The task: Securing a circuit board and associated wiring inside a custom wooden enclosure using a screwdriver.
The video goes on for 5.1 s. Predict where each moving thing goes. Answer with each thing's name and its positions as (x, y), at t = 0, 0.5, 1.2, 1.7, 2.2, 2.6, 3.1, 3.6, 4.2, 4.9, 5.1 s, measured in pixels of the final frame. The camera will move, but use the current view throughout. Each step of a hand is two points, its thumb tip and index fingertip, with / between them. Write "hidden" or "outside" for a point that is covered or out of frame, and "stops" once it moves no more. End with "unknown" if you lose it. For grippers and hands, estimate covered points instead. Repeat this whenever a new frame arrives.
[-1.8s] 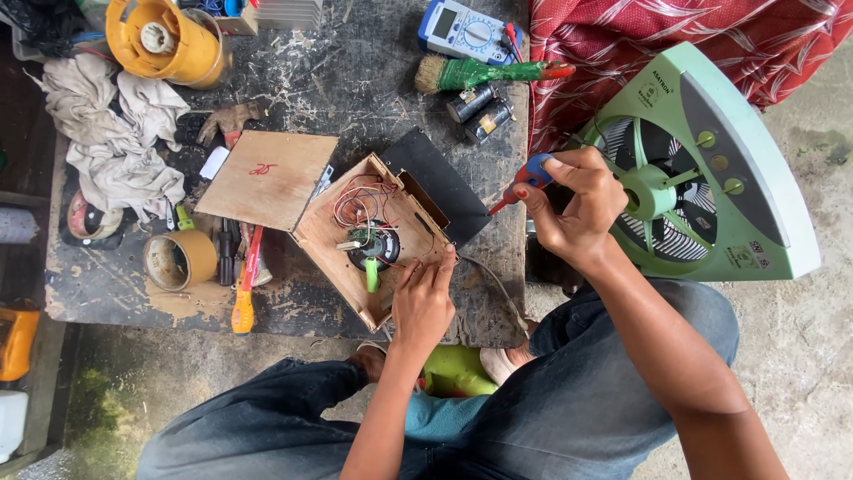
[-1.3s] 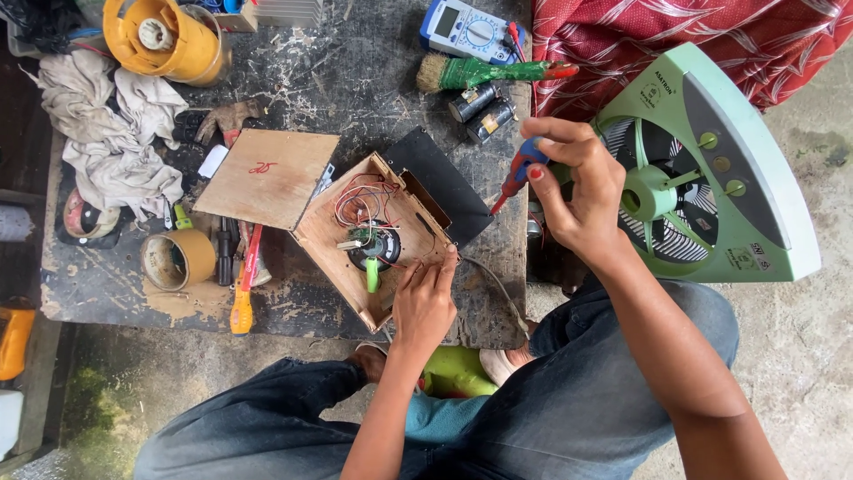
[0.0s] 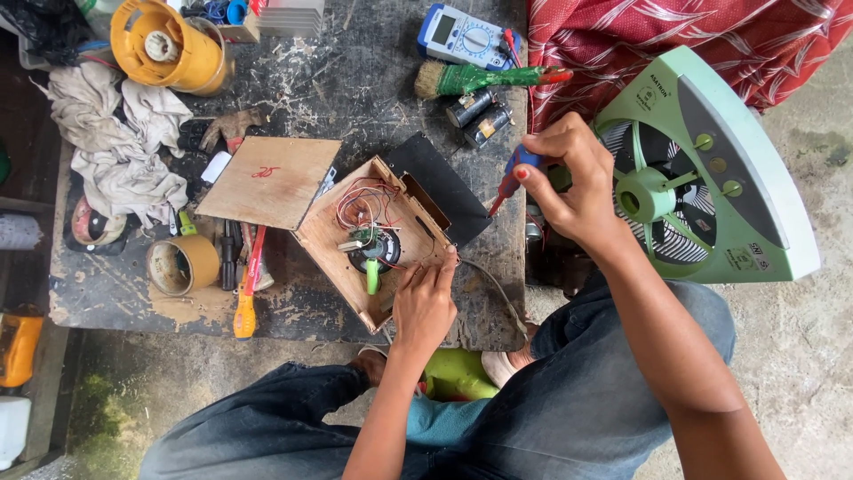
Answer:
red and blue screwdriver: (513, 177) (522, 173) (520, 171) (517, 174) (519, 170) (519, 166) (519, 171) (510, 171) (492, 199) (482, 208) (473, 220)
right hand: (521, 164)/(526, 138) (528, 146)/(555, 137) (541, 146)/(539, 133) (536, 155)/(535, 140) (535, 155)/(533, 133) (536, 148)/(537, 131) (533, 160)/(537, 144) (513, 165)/(516, 127) (504, 192)/(516, 157) (488, 208)/(496, 178) (478, 223)/(482, 195)

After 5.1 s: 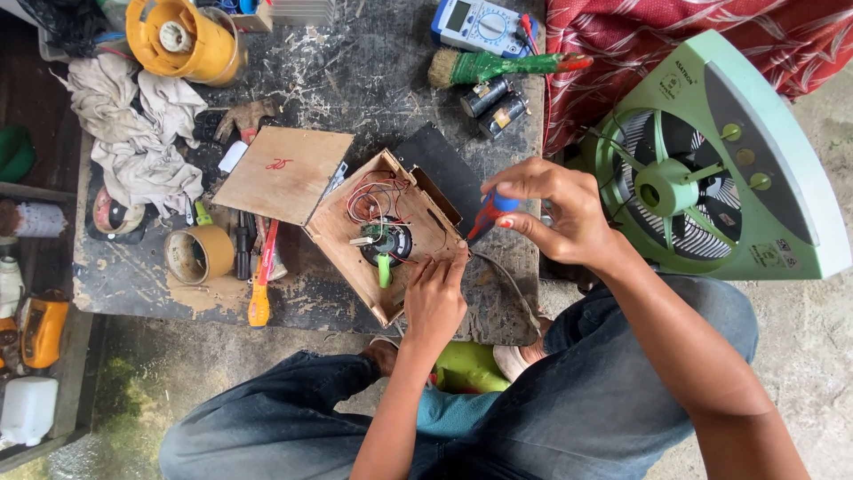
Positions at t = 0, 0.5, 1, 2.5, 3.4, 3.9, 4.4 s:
red and blue screwdriver: (488, 215) (494, 196) (503, 194) (496, 207) (488, 208) (482, 217) (487, 208)
right hand: (493, 218)/(497, 189) (493, 194)/(514, 165) (506, 189)/(532, 162) (498, 207)/(516, 180) (487, 211)/(496, 188) (481, 218)/(490, 197) (489, 217)/(499, 199)

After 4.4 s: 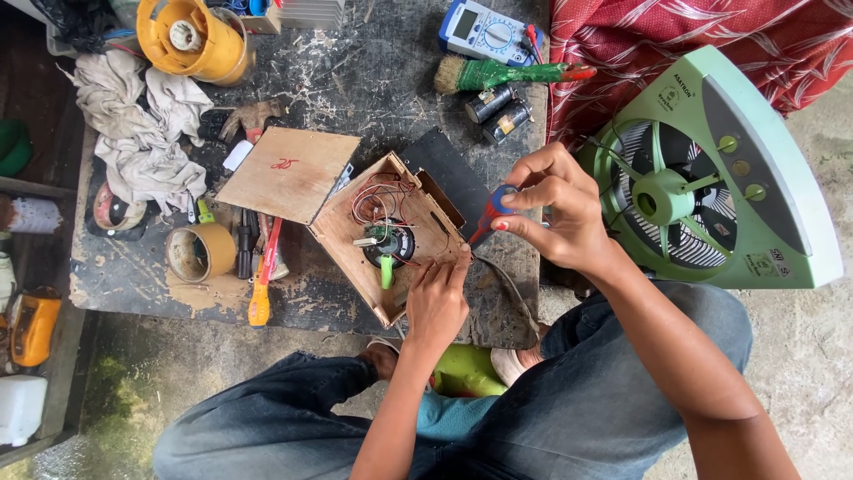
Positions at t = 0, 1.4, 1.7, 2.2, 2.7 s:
left hand: (450, 286)/(466, 245) (494, 227)/(494, 215) (504, 234)/(501, 220) (504, 231)/(501, 208) (500, 235)/(493, 208)
right hand: (495, 219)/(505, 201) (495, 225)/(495, 202) (494, 225)/(497, 205) (497, 219)/(488, 201) (496, 227)/(490, 211)

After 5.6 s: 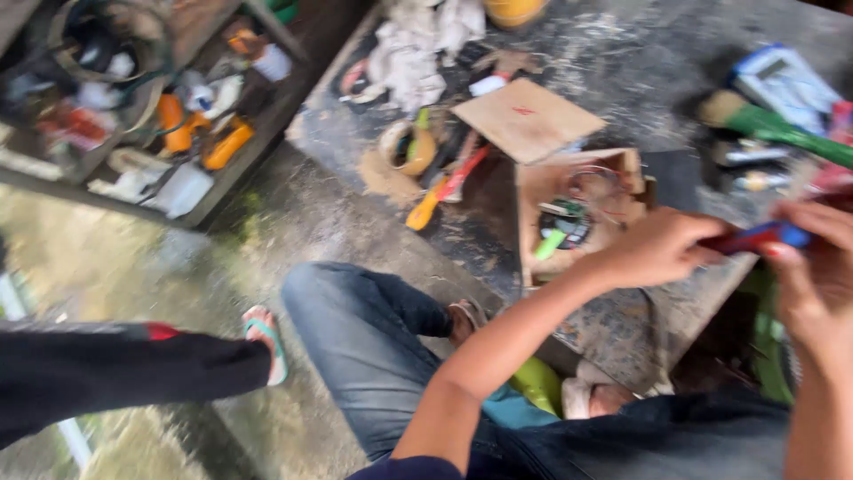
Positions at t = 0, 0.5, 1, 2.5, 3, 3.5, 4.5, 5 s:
red and blue screwdriver: (753, 240) (746, 237) (748, 231) (779, 236) (776, 236) (779, 234) (781, 236) (766, 232)
left hand: (717, 257)/(733, 244) (730, 269)/(725, 244) (718, 265)/(718, 233) (645, 259)/(654, 257) (648, 246)/(653, 247) (640, 250)/(653, 250) (632, 254)/(659, 254) (636, 265)/(656, 247)
right hand: (775, 242)/(791, 221) (755, 244)/(782, 222) (753, 239)/(798, 198) (801, 223)/outside (799, 224)/(852, 199) (800, 224)/outside (802, 226)/outside (782, 230)/(850, 207)

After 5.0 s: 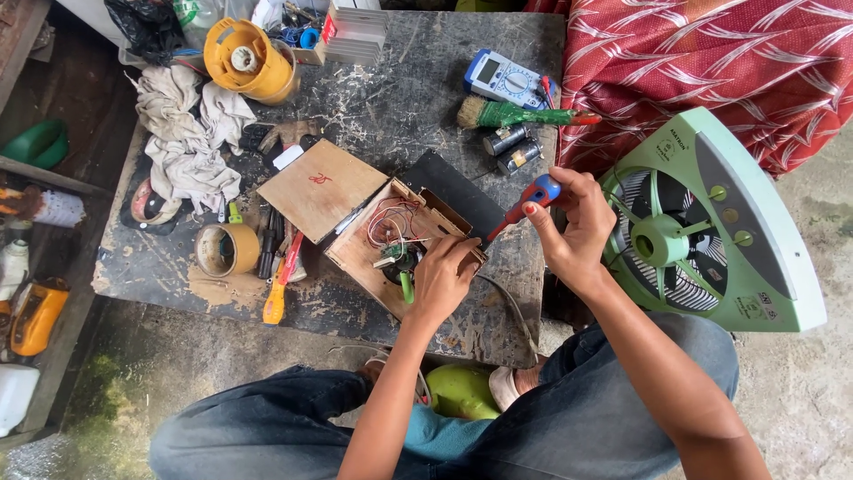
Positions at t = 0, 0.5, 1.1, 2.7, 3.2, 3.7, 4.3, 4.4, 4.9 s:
red and blue screwdriver: (522, 208) (519, 212) (515, 216) (504, 218) (535, 200) (555, 188) (503, 214) (503, 213) (510, 204)
right hand: (530, 202)/(559, 169) (524, 212)/(550, 180) (523, 219)/(546, 187) (519, 217)/(527, 190) unknown

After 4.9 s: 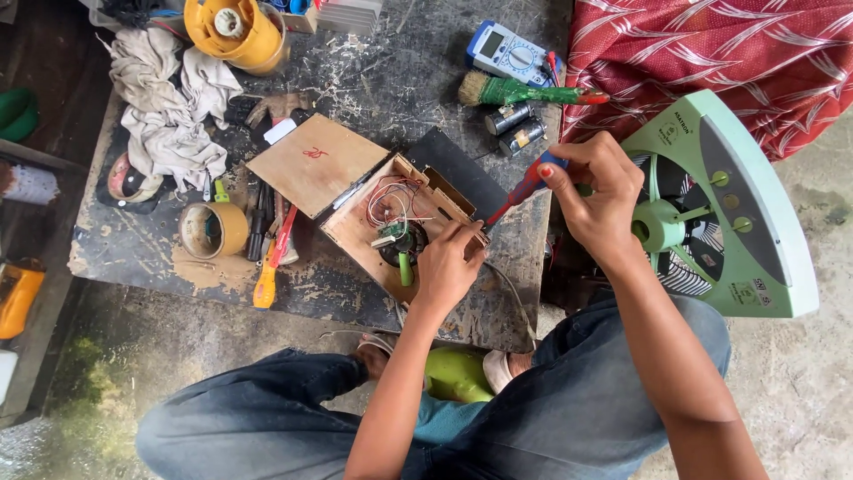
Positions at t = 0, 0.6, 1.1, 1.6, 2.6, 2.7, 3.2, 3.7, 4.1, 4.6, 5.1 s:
right hand: (546, 164)/(553, 145) (544, 164)/(546, 140) (544, 167)/(558, 155) (563, 161)/(557, 144) (541, 168)/(550, 146) (545, 163)/(552, 143) (539, 171)/(531, 152) (542, 164)/(548, 153) (545, 165)/(554, 149) (539, 171)/(537, 159) (530, 185)/(524, 162)

